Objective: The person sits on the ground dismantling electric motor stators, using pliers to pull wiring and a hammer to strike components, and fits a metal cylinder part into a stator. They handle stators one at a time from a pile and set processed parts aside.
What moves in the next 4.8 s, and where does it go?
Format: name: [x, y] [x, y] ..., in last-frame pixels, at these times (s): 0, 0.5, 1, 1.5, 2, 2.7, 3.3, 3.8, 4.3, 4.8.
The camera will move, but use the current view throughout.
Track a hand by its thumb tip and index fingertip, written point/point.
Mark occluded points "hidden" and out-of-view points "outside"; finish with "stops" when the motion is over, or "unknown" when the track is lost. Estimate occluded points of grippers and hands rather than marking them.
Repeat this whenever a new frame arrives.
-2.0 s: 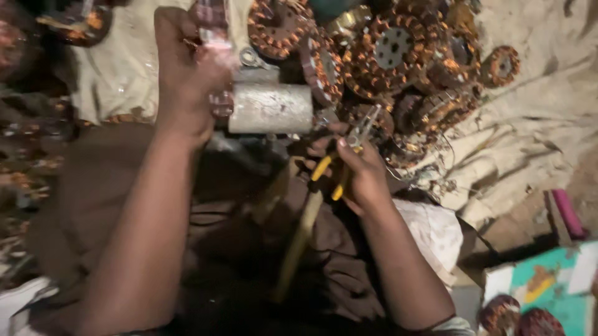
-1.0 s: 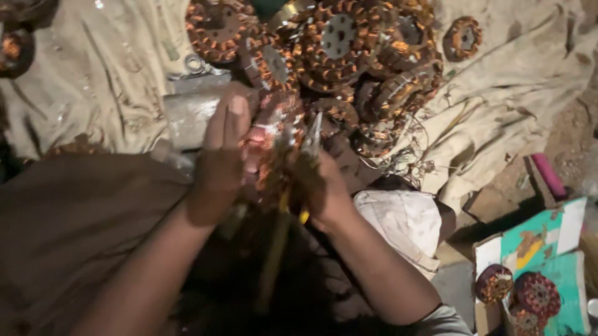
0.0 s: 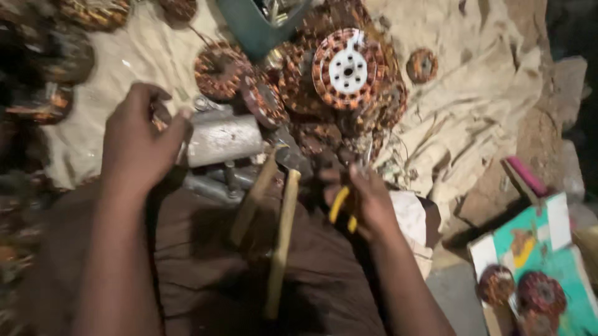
yellow-handled pliers: [353, 191] [339, 197] [334, 206] hidden hidden hidden [300, 200] [288, 198] [285, 191] [288, 189]
thin steel shaft: hidden hidden hidden hidden hidden [282, 227] [196, 210] [201, 205] [180, 163] [199, 159]
small clump of copper wire: [159, 118] [111, 239] outside outside outside outside outside outside hidden hidden
left hand: [190, 111]/[167, 95] outside outside [106, 198]/[103, 165] [116, 150]/[123, 141] [237, 194]/[259, 190] [184, 168]/[192, 175] [176, 179]/[183, 170] [175, 157]/[196, 142] [166, 127]/[186, 123]
right hand: [358, 171]/[346, 159] [336, 173]/[328, 167] [322, 190]/[321, 179] [293, 210]/[303, 179] [221, 169]/[234, 147] [271, 241]/[267, 214] [302, 192]/[309, 171] [302, 188]/[294, 193] [287, 193]/[281, 193] [289, 198]/[283, 197]

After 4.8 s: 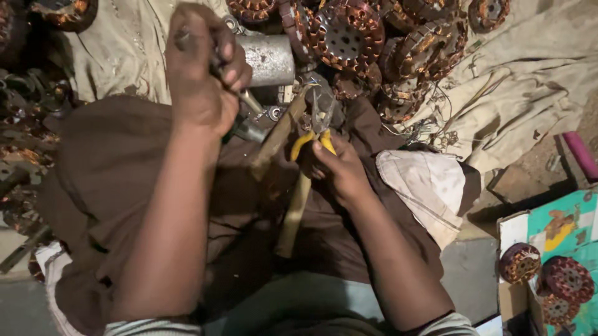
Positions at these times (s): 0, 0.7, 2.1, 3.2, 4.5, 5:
yellow-handled pliers: [318, 131] [311, 129] [305, 116] [361, 111] stops
thin steel shaft: [224, 77] [237, 74] hidden hidden hidden hidden
copper-wound stator with shaft: outside outside outside outside [153, 38] [204, 50]
gray metal pipe sleeve: [227, 118] [227, 118] [227, 118] [227, 118] [301, 144] [221, 87]
left hand: [190, 28]/[213, 33] [272, 76]/[255, 67] [180, 205]/[149, 187] outside [37, 44]/outside [120, 39]/outside
right hand: [315, 144]/[309, 143] [311, 145]/[307, 141] [291, 121]/[284, 121] [294, 147]/[297, 128] [341, 133]/[334, 128] [243, 103]/[269, 64]

